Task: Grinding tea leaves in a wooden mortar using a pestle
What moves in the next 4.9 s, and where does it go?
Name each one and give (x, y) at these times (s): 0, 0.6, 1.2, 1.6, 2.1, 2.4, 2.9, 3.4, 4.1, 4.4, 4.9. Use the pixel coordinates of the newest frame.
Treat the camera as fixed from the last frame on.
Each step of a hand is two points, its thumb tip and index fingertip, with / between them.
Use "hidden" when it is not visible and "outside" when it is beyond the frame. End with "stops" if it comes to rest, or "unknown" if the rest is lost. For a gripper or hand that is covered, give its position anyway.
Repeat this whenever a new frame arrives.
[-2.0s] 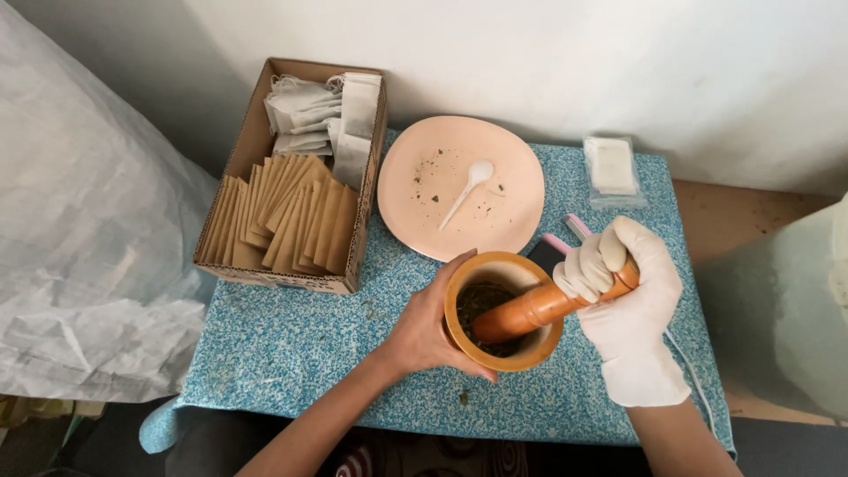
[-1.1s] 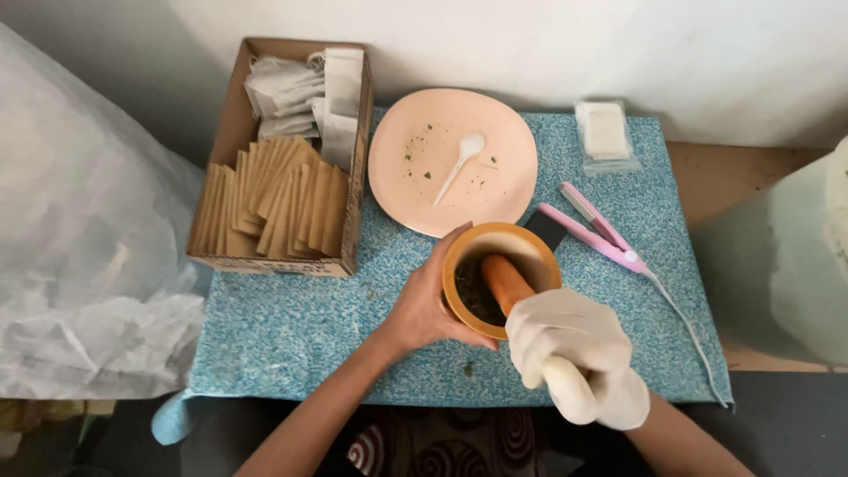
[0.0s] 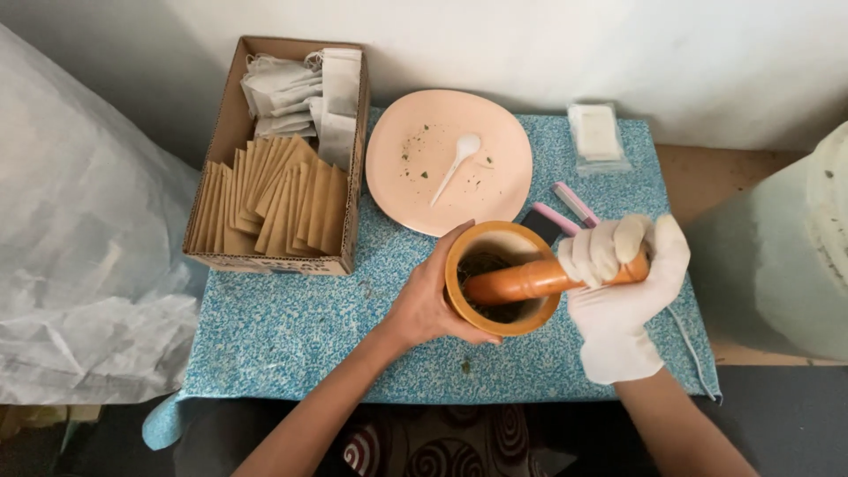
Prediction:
wooden pestle: (554, 276) (557, 283) (526, 307) (532, 289) (549, 269) (567, 283) (522, 287) (530, 307) (519, 300) (535, 294) (539, 289)
right hand: (673, 224)/(628, 261) (678, 257)/(620, 294) (561, 377)/(554, 372) (592, 302)/(545, 334) (635, 198)/(583, 259) (631, 293)/(633, 318) (538, 314)/(553, 343) (590, 292)/(563, 352) (574, 319)/(559, 360) (595, 273)/(579, 329) (601, 289)/(577, 337)

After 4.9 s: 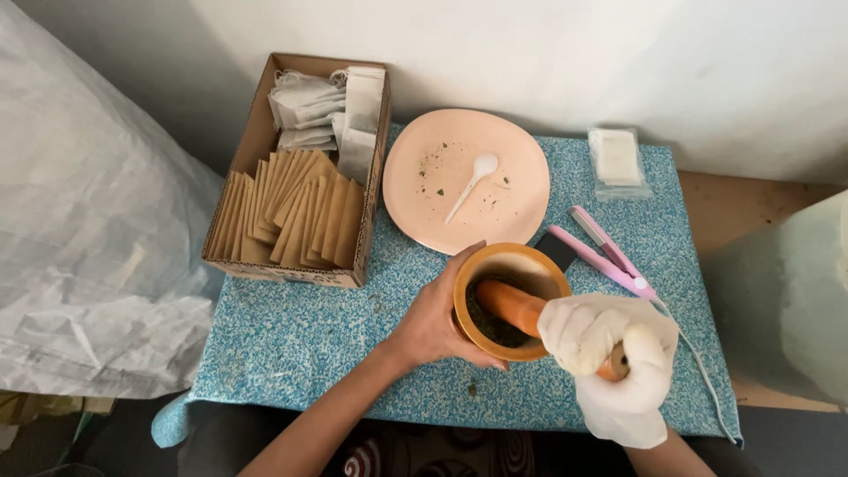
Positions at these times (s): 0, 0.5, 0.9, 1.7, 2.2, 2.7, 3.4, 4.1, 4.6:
wooden pestle: (547, 322) (556, 315) (559, 311) (566, 312) (544, 321) (562, 339) (539, 333) (551, 322) (544, 316)
right hand: (611, 326)/(585, 374) (616, 310)/(602, 352) (627, 323)/(607, 349) (624, 327)/(612, 354) (607, 354)/(589, 371) (643, 395)/(628, 402) (638, 370)/(591, 400) (590, 346)/(587, 374) (584, 338)/(594, 375)

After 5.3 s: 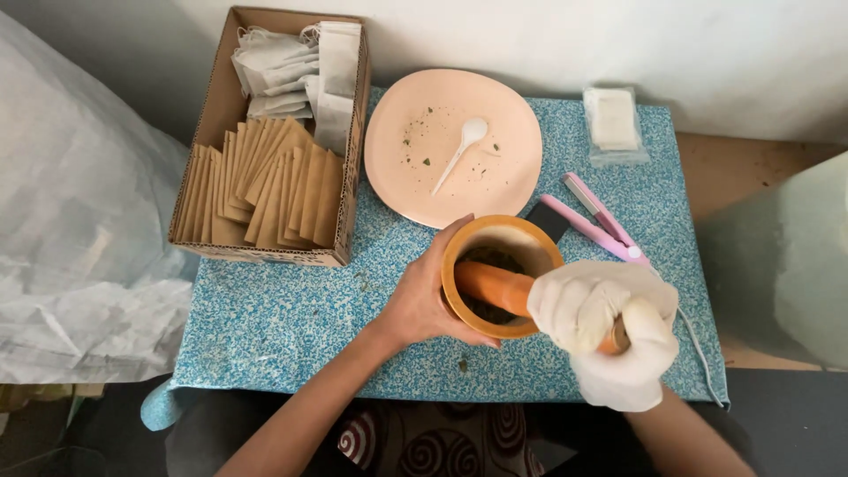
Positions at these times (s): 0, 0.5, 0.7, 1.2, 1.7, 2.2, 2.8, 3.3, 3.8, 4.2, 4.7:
wooden pestle: (537, 299) (545, 304) (574, 302) (542, 309) (577, 319) (544, 313) (551, 314) (556, 301) (566, 313) (552, 301) (544, 304)
right hand: (600, 307)/(587, 348) (624, 321)/(608, 349) (632, 336)/(646, 347) (621, 277)/(585, 333) (737, 289)/(670, 356) (641, 288)/(593, 338) (675, 317)/(602, 348) (650, 305)/(623, 320) (646, 359)/(647, 378) (645, 288)/(622, 340) (615, 331)/(602, 359)

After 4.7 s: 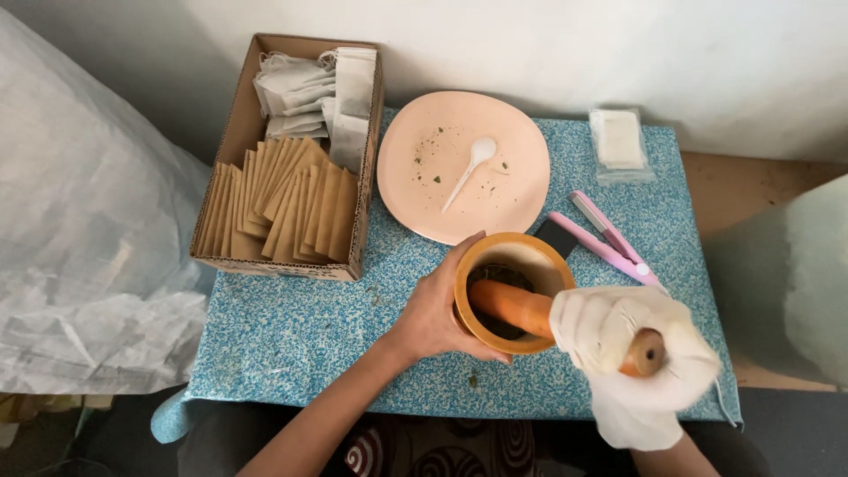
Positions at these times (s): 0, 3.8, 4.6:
right hand: (629, 346)/(616, 374) (671, 301)/(645, 348) (666, 350)/(609, 379)

